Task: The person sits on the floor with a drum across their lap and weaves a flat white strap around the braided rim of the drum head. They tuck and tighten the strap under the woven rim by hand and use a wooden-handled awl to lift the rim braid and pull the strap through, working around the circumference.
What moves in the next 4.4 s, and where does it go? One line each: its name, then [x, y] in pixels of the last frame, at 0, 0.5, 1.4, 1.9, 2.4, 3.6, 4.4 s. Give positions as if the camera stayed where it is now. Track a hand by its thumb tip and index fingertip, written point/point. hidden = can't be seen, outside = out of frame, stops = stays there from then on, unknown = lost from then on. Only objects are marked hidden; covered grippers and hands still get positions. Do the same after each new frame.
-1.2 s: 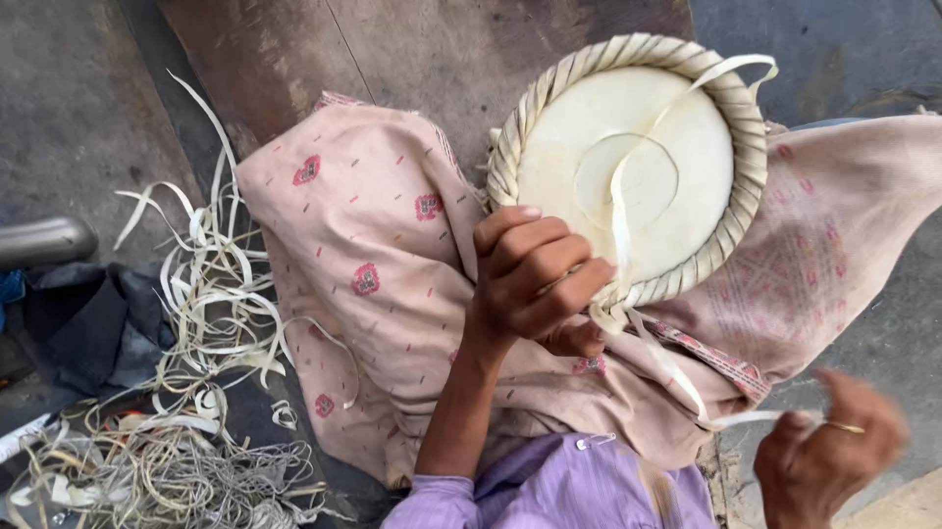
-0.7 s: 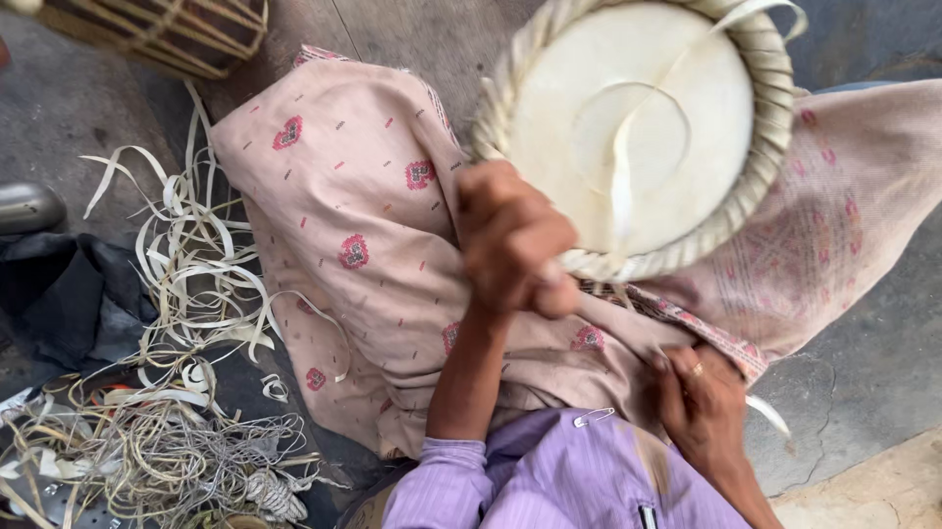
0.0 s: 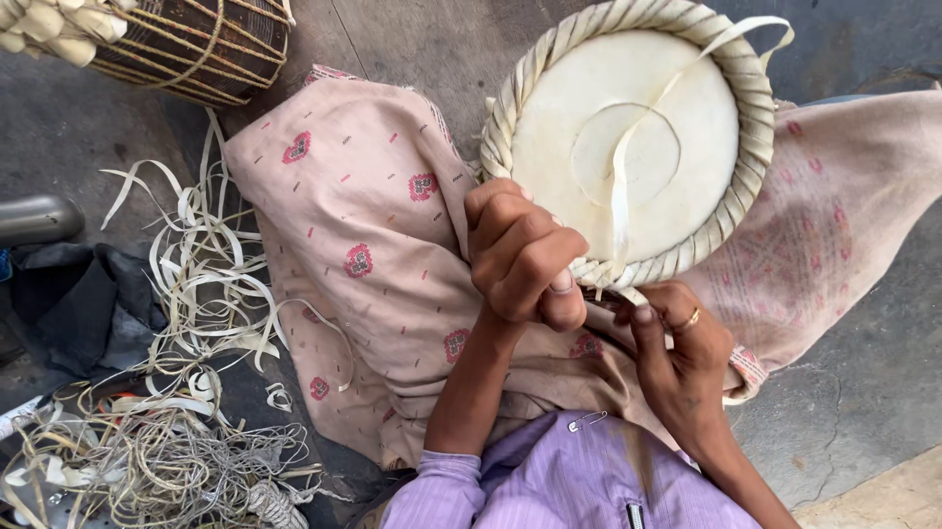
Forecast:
drum with white head and braided rim: [627, 150] [626, 153] [622, 155] [616, 158] [616, 160] [623, 83] hidden
wooden-handled awl: hidden hidden hidden hidden outside [708, 378] [670, 423]
left hand: [569, 266]/[577, 237] [589, 269]/[596, 240] [636, 281]/[644, 278] [635, 310]/[615, 269] [636, 308]/[609, 269] [636, 230]/[626, 213] unknown
right hand: [632, 303]/[631, 311] [697, 324]/[690, 314] [745, 337]/[734, 340] [768, 316]/[763, 319] [913, 396]/[930, 383] [709, 430]/[739, 374] [667, 450]/[700, 415]

